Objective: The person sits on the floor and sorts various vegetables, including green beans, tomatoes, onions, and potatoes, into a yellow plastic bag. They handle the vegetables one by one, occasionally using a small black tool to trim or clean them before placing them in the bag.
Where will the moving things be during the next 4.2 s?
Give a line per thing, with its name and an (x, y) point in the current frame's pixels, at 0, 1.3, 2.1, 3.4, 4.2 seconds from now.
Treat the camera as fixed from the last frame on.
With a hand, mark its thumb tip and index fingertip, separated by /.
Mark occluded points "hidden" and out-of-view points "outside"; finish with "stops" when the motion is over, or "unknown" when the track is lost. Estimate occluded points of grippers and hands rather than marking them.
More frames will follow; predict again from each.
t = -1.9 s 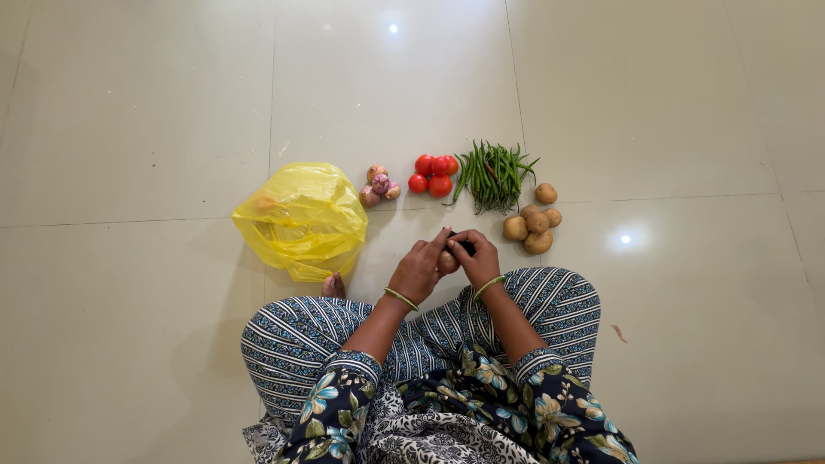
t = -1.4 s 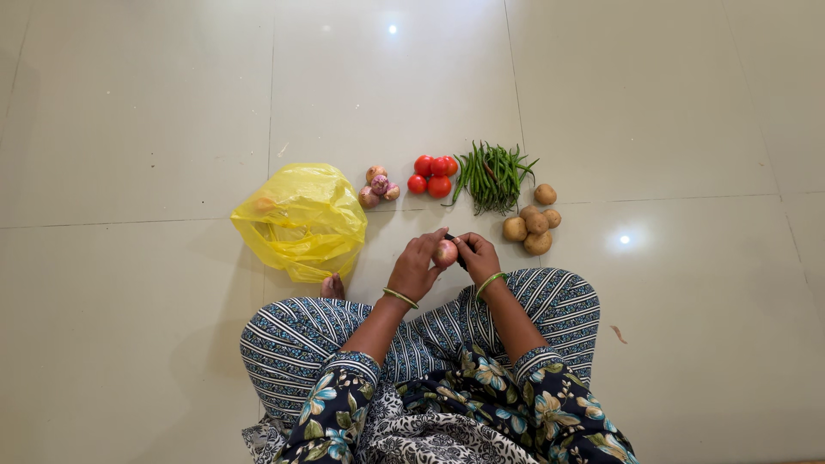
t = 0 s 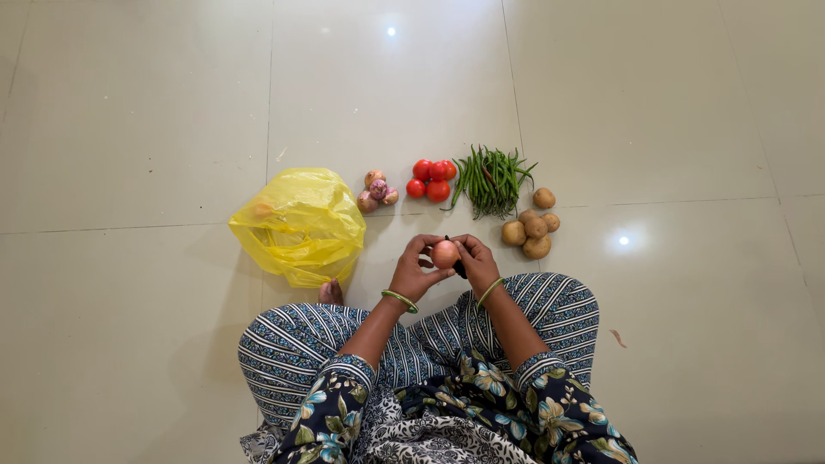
left hand: (452, 274)/(440, 242) (455, 281)/(448, 253) (443, 256)/(431, 233) (453, 274)/(445, 249) (443, 268)/(426, 244)

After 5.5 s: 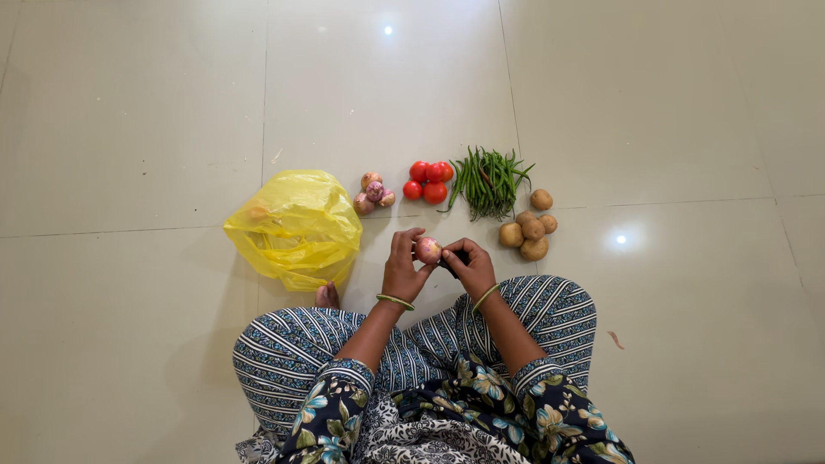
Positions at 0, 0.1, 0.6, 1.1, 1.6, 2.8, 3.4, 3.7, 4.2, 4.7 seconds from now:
pink onion: (428, 250) (428, 250) (434, 255) (434, 251) (428, 250) (395, 226) (381, 224) (379, 223) (374, 235) (374, 235)
left hand: (436, 263)/(422, 231) (435, 263)/(422, 230) (440, 267)/(431, 241) (440, 265)/(430, 235) (435, 263)/(424, 235) (408, 237)/(389, 216) (394, 234)/(372, 215) (393, 236)/(369, 212) (385, 236)/(368, 212) (403, 225)/(395, 211)

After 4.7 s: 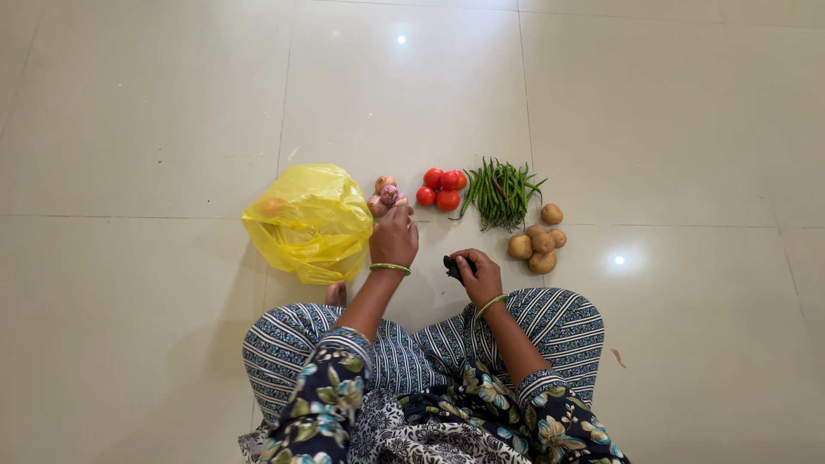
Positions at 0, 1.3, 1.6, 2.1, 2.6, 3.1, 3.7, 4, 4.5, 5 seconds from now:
red tomato: hidden hidden hidden hidden (344, 238) (436, 261) (443, 265) (455, 275) (454, 263) (453, 262)
yellow plastic bag: (309, 223) (309, 218) (307, 217) (308, 221) (319, 207) stops
left hand: (416, 226)/(409, 211) (282, 219)/(282, 214) (281, 207)/(281, 206) (295, 229)/(289, 228) (349, 251)/(345, 229) (438, 260)/(429, 250) (444, 262)/(438, 259) (453, 271)/(452, 266) (447, 263)/(443, 252) (453, 266)/(450, 257)
right hand: (459, 258)/(455, 256) (459, 263)/(454, 262) (459, 263)/(455, 261) (458, 261)/(453, 261) (458, 258)/(453, 257) (465, 254)/(458, 254) (466, 251)/(464, 247) (470, 249)/(453, 255) (474, 247)/(455, 247) (467, 250)/(450, 247)

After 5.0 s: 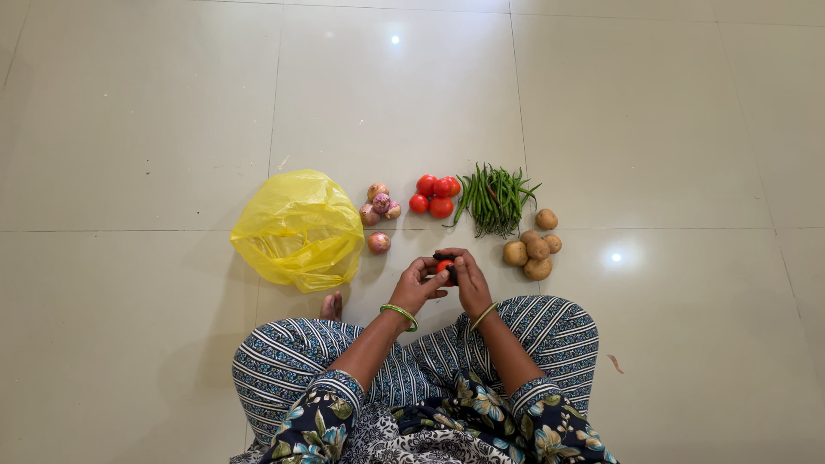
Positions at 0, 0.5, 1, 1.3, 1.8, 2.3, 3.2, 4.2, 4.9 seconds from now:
small black cloth: (450, 267) (459, 274) (453, 269) (448, 278) (451, 283) (450, 285) (446, 297) (441, 280) (457, 275)
yellow plastic bag: (298, 229) (298, 229) (298, 229) (298, 229) (295, 167) (279, 193) (300, 267) (306, 258) (306, 258)
left hand: (445, 273)/(442, 264) (440, 265)/(440, 251) (442, 271)/(431, 248) (427, 268)/(412, 238) (351, 247)/(336, 215) (349, 248)/(330, 232) (363, 316)/(345, 309) (450, 292)/(430, 277) (450, 286)/(442, 269)
right hand: (458, 257)/(442, 254) (463, 255)/(448, 255) (455, 255)/(447, 248) (445, 260)/(443, 253) (450, 266)/(447, 257) (447, 266)/(445, 257) (442, 280)/(440, 268) (449, 261)/(440, 271) (457, 258)/(450, 264)

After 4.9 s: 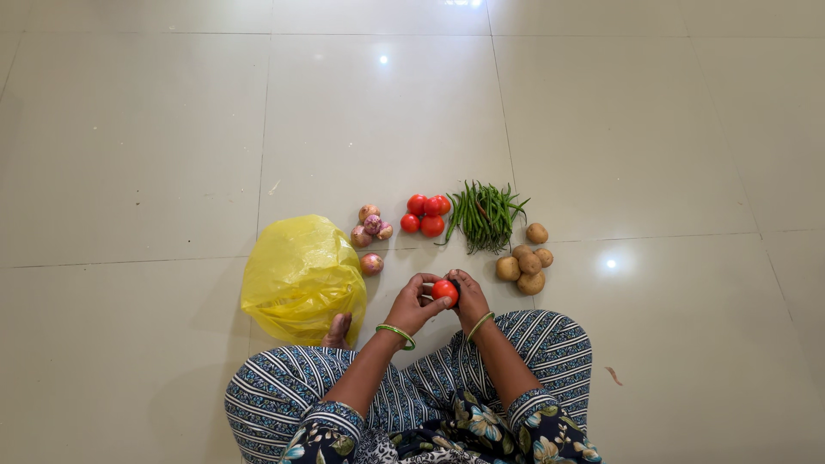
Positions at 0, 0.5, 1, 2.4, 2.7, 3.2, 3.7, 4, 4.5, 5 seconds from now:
small black cloth: (455, 289) (444, 289) (446, 276) (429, 272) (434, 263) (433, 282) (429, 275) (442, 274) (439, 279) (435, 270)
red tomato: (443, 293) (435, 286) (445, 294) (433, 287) (438, 280) (419, 263) (410, 263) (431, 272) (424, 265) (417, 263)
left hand: (449, 301)/(440, 283) (442, 297)/(436, 278) (447, 302)/(444, 279) (443, 297)/(420, 270) (444, 292)/(427, 258) (426, 269)/(411, 253) (422, 270)/(397, 262) (439, 281)/(421, 268) (432, 273)/(415, 256) (429, 272)/(410, 256)
right hand: (455, 271)/(448, 278) (451, 269)/(435, 273) (453, 262)/(447, 268) (437, 270)/(425, 266) (450, 262)/(434, 258) (439, 268)/(426, 258) (431, 275)/(425, 258) (446, 264)/(435, 253) (442, 268)/(433, 256) (438, 271)/(431, 257)

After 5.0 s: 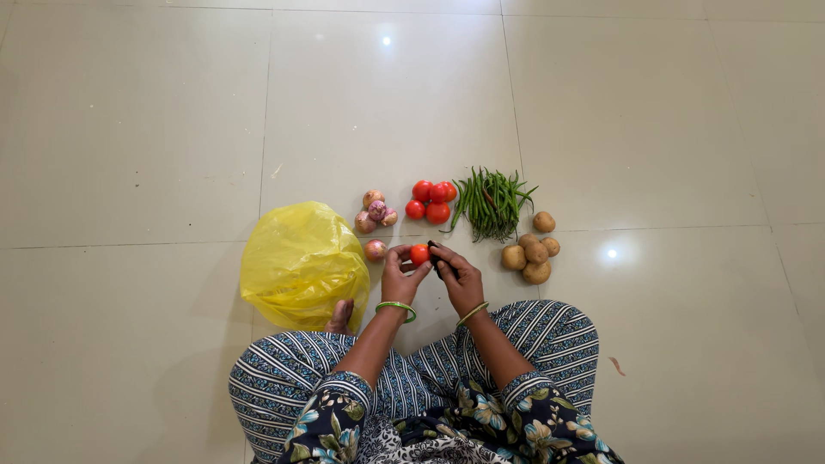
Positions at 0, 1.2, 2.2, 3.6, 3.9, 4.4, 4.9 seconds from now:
pink onion: (375, 250) (375, 250) (375, 250) (381, 267) (351, 287) hidden hidden
small black cloth: (437, 262) (439, 266) (443, 268) (461, 289) stops
red tomato: (419, 254) (417, 253) (417, 277) (331, 248) (339, 245) hidden hidden
left hand: (431, 264)/(412, 247) (430, 265)/(408, 243) (423, 295)/(415, 267) (324, 238)/(318, 236) (340, 245)/(331, 237) (347, 243)/(343, 242) (345, 250)/(343, 250)
right hand: (440, 262)/(434, 249) (438, 265)/(436, 250) (445, 265)/(442, 257) (388, 284)/(380, 274) (355, 296)/(353, 273) (384, 256)/(375, 220) (380, 255)/(373, 229)

